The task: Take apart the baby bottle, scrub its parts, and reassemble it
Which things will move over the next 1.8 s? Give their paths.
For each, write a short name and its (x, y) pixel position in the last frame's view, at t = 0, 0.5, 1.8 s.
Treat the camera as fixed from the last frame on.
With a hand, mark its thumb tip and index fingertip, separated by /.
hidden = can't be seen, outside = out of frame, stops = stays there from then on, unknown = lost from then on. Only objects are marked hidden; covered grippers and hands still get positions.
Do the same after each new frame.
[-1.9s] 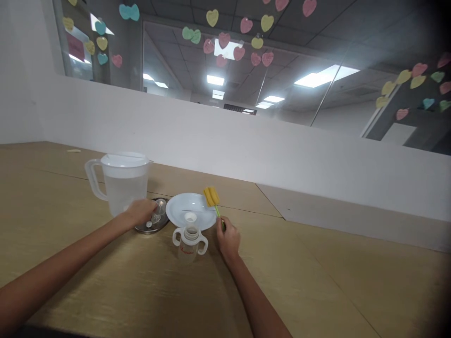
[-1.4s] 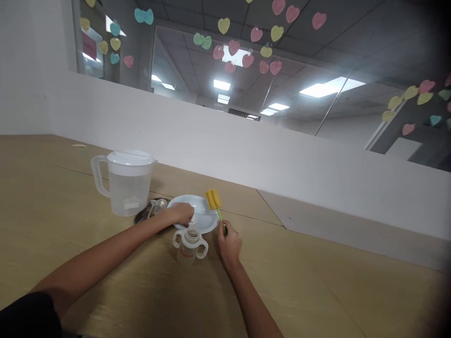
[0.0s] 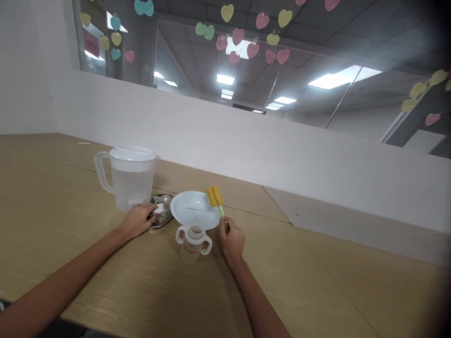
left hand: (157, 211)/(158, 210) (155, 202)/(157, 192) (159, 208)/(161, 208)

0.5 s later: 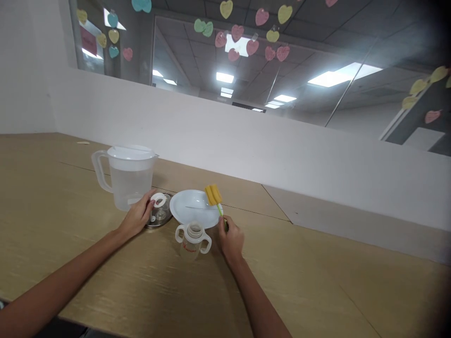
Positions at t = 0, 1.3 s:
white screw collar ring: (159, 199) (162, 212)
left hand: (154, 200)/(156, 190) (158, 207)/(160, 207)

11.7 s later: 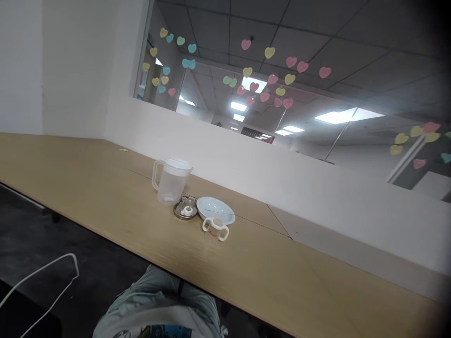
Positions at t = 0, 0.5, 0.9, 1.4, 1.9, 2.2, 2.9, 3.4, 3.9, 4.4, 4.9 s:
yellow sponge brush with green handle: hidden hidden hidden (253, 194) (263, 195) (245, 199) (248, 202) (247, 207) (242, 204) (247, 219) (247, 217)
clear baby bottle with white handles: (216, 229) (216, 229) (216, 229) (216, 229) (218, 209) (211, 186) (211, 188) (216, 195) (211, 185) (219, 178) (220, 231)

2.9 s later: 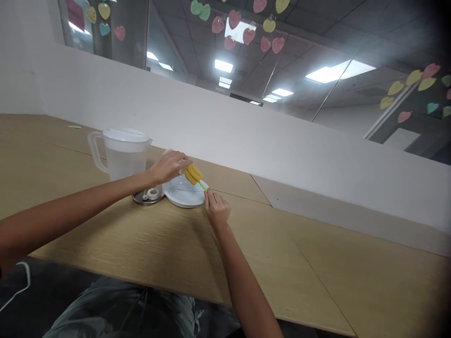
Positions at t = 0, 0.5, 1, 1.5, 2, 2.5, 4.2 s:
yellow sponge brush with green handle: (197, 177) (194, 185) (197, 180) (215, 196) (215, 194) (207, 190) (207, 190)
clear baby bottle with white handles: (174, 162) (180, 171) (176, 158) (181, 148) (183, 214) stops
left hand: (181, 169)/(191, 163) (193, 181)/(197, 181) (183, 163)/(188, 165) (190, 153)/(196, 150) (192, 217)/(191, 195) (191, 221)/(189, 197) (154, 177)/(152, 177)
right hand: (206, 193)/(207, 188) (201, 194)/(203, 192) (207, 192)/(207, 196) (224, 204)/(223, 204) (217, 205)/(218, 202) (211, 192)/(208, 189) (204, 194)/(199, 188)

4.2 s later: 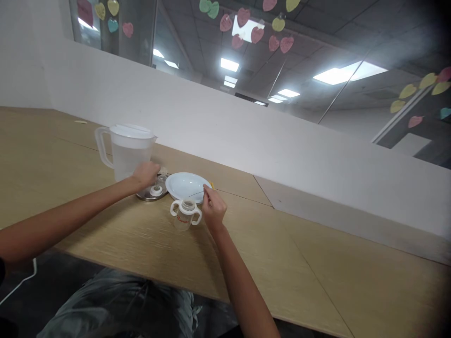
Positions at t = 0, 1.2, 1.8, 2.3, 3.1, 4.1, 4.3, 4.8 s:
clear silicone nipple: (162, 173) (176, 183) (176, 191) (180, 192) (179, 195) stops
thin wire straw brush: (196, 193) (167, 207) (171, 205) (174, 206) (171, 209) (173, 210) (173, 210) (173, 205)
left hand: (158, 173)/(156, 173) (176, 181)/(182, 179) (178, 192)/(183, 190) stops
right hand: (207, 192)/(203, 185) (160, 250)/(153, 252) (165, 240)/(160, 246) (165, 237)/(160, 244) (164, 240)/(157, 244) (161, 240)/(160, 244) (162, 241)/(160, 244) (166, 228)/(161, 232)

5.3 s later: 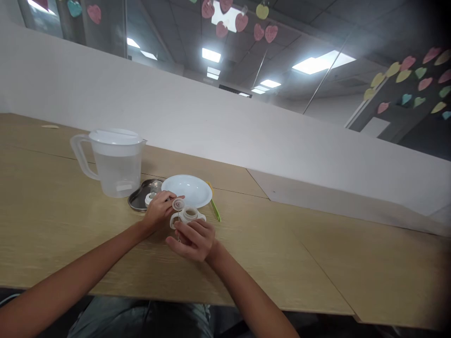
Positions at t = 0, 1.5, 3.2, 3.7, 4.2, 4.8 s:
clear silicone nipple: (178, 204) (179, 206) (179, 205) (180, 202) (187, 190) (196, 176)
thin wire straw brush: (177, 215) (181, 199) (181, 191) (186, 198) (191, 195) (206, 193)
left hand: (179, 203)/(184, 198) (177, 204)/(184, 199) (177, 201)/(185, 196) (178, 199)/(186, 196) (184, 186)/(189, 184) (184, 169)/(192, 170)
right hand: (177, 232)/(163, 241) (177, 220)/(165, 226) (184, 221)/(171, 219) (181, 226)/(176, 227) (189, 224)/(184, 222) (212, 228)/(208, 228)

